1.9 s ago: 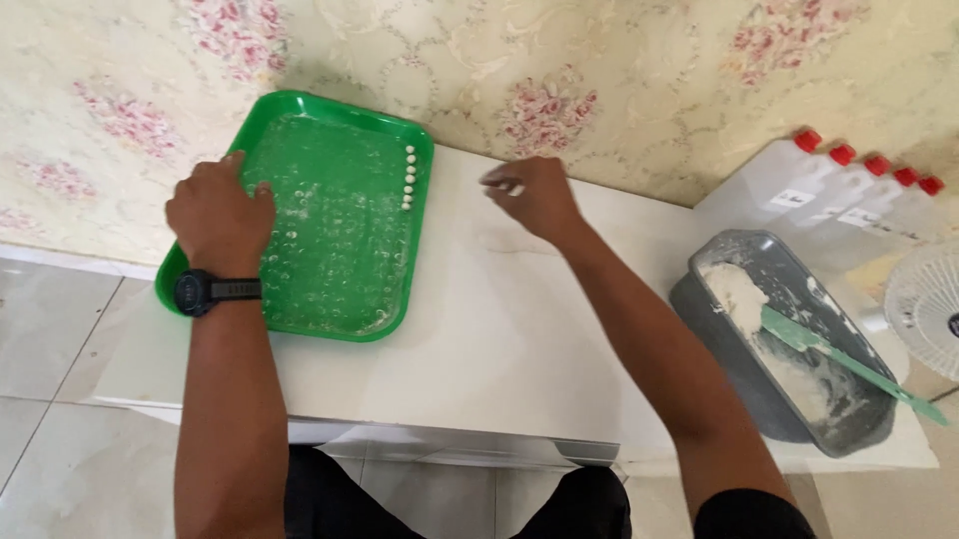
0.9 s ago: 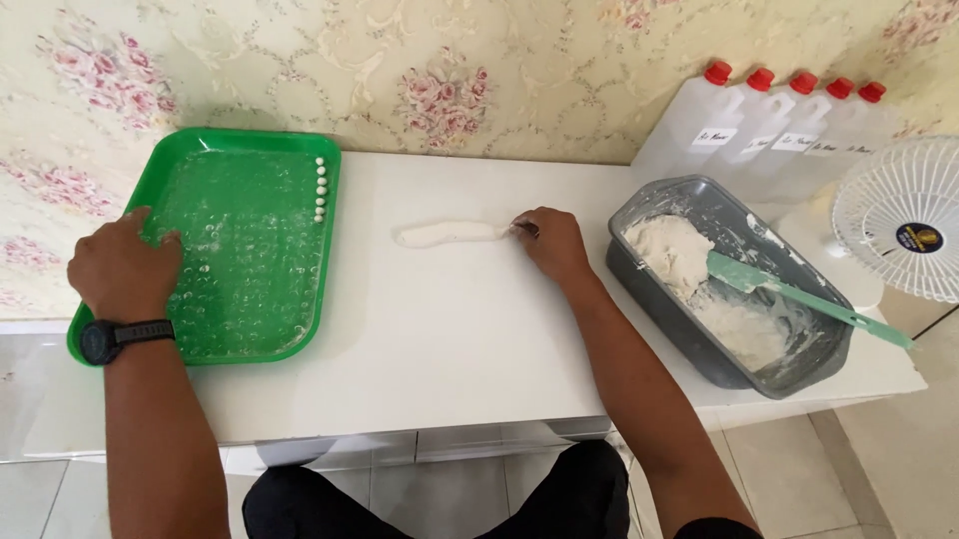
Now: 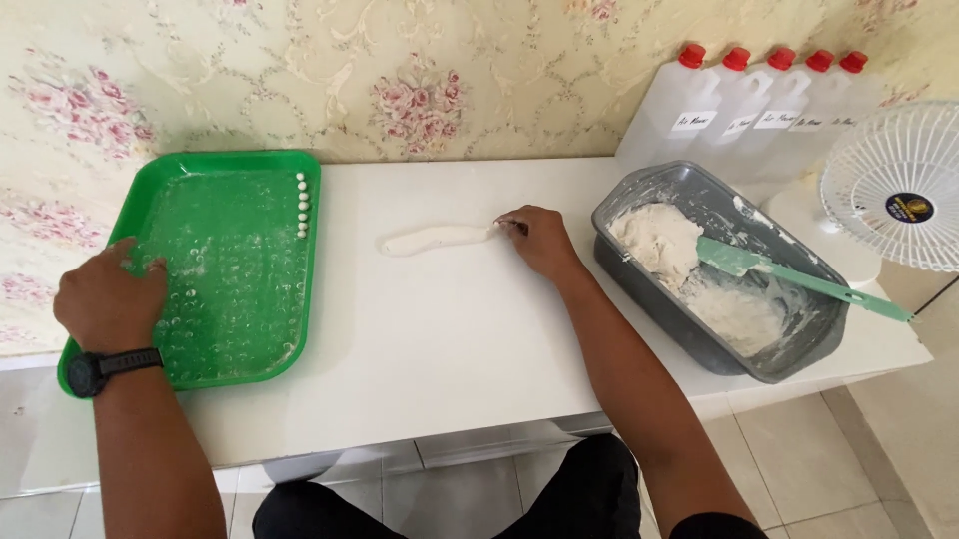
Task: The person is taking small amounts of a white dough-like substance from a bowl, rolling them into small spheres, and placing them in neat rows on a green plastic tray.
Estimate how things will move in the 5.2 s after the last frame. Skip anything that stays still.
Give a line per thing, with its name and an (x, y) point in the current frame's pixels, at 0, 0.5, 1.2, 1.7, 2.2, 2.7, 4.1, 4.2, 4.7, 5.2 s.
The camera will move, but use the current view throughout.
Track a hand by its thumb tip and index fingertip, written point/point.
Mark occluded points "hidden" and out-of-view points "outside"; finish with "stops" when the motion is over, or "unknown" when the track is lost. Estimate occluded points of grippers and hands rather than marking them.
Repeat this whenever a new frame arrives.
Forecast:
small white dough ball: hidden hidden hidden (499, 220) (485, 231) (472, 281) (475, 340) stops
right hand: (507, 226)/(498, 224) (497, 228)/(493, 227) (507, 218)/(496, 221) (498, 227)/(499, 224) (489, 228)/(490, 237) (485, 285)/(490, 283) (518, 351)/(501, 335) (503, 329)/(488, 309) (456, 353)/(438, 297) (462, 342)/(441, 289)

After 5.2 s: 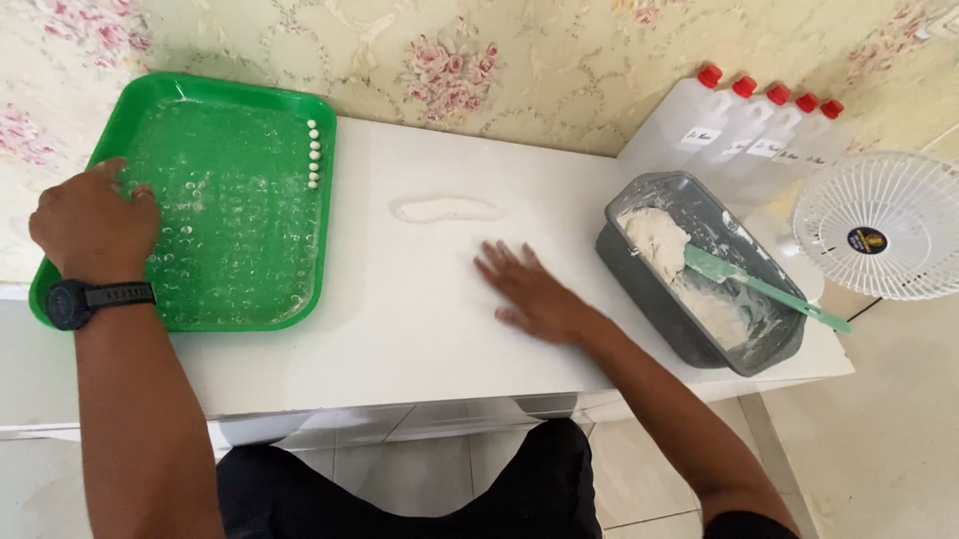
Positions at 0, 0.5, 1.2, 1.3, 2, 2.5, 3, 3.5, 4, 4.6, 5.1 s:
small white dough ball: (524, 313) (524, 313) (524, 313) (524, 313) (524, 313) (524, 313) (524, 313) (524, 313) (524, 313) (513, 313) (515, 289)
right hand: (492, 313)/(471, 260) (490, 301)/(471, 248) (472, 326)/(454, 262) (488, 352)/(466, 283) (557, 275)/(524, 247) (507, 319)/(488, 266) (502, 329)/(488, 272) (499, 328)/(482, 269) (534, 287)/(531, 275) (517, 317)/(510, 309) (528, 265)/(511, 251)

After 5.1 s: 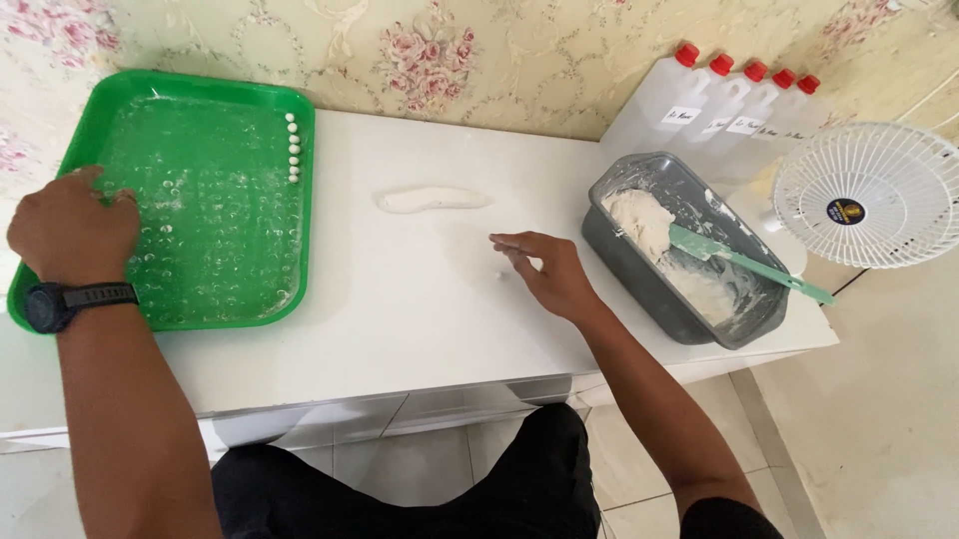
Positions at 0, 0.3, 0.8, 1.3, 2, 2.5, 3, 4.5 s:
right hand: (512, 252)/(494, 238) (474, 233)/(458, 221) (462, 274)/(444, 229) (457, 279)/(440, 228) (507, 232)/(482, 211) (497, 283)/(491, 277) (505, 282)/(492, 269) (290, 190)/(282, 176)

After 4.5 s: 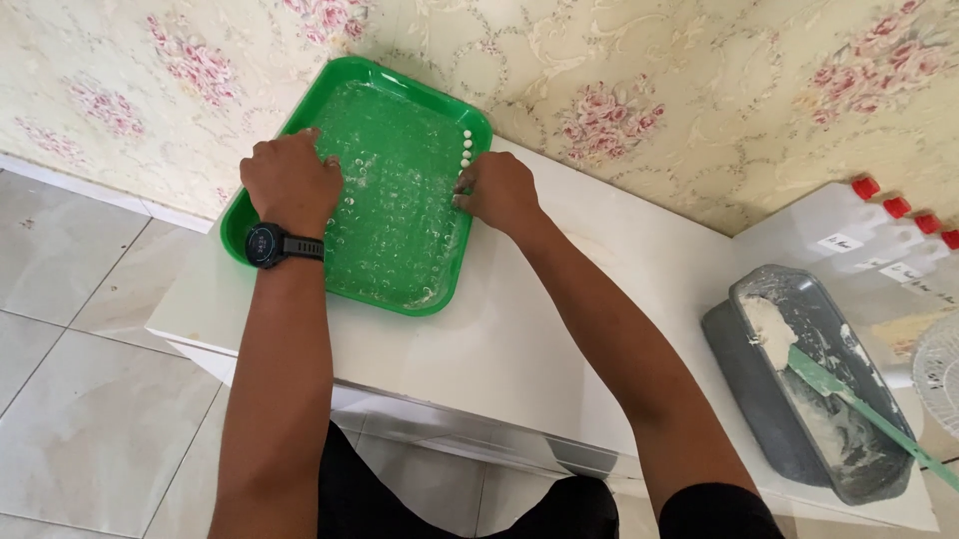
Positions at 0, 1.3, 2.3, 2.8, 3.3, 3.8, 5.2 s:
small white dough ball: hidden hidden (649, 264) (640, 269) (638, 281) (637, 314) hidden
right hand: (461, 201)/(457, 187) (638, 257)/(641, 248) (661, 261)/(646, 267) (646, 273)/(644, 264) (635, 286)/(638, 278) (651, 328)/(636, 316) (615, 329)/(614, 280)

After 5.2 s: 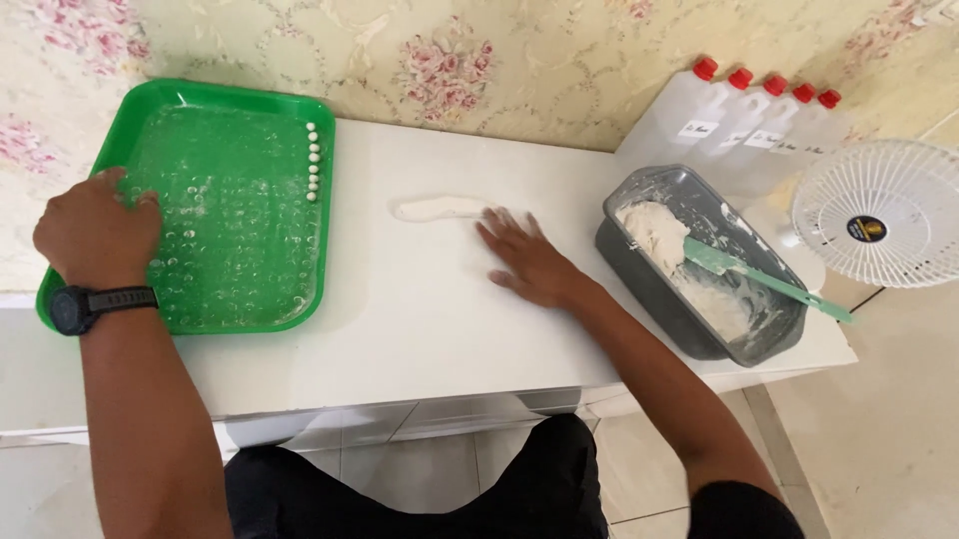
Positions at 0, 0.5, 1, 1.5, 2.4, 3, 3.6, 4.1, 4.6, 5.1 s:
small white dough ball: hidden hidden hidden hidden (496, 278) (476, 269) (305, 199) hidden hidden hidden
right hand: (488, 275)/(477, 227) (480, 284)/(465, 234) (471, 295)/(448, 245) (468, 301)/(441, 251) (518, 278)/(508, 267) (476, 271)/(472, 265) (307, 206)/(295, 192) (312, 204)/(303, 197) (314, 207)/(306, 199) (311, 199)/(305, 193)

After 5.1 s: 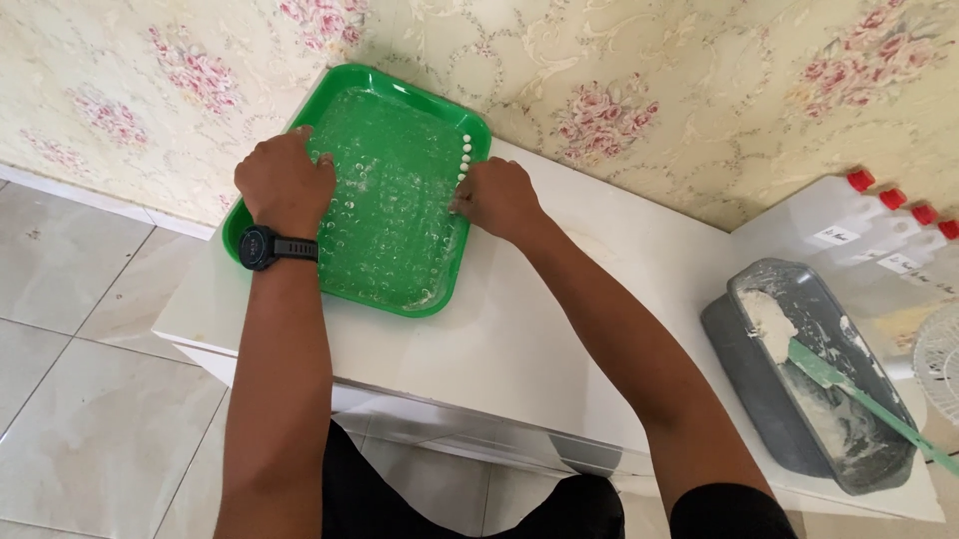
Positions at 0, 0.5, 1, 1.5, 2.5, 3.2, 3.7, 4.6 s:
small white dough ball: hidden hidden hidden hidden (655, 270) (630, 353) (624, 350) (614, 344)
right hand: (462, 206)/(457, 198) (624, 232)/(625, 222) (629, 266)/(625, 259) (644, 266)/(638, 260) (669, 264)/(653, 270) (640, 359)/(633, 344) (610, 405)/(619, 345) (618, 346)/(610, 331)

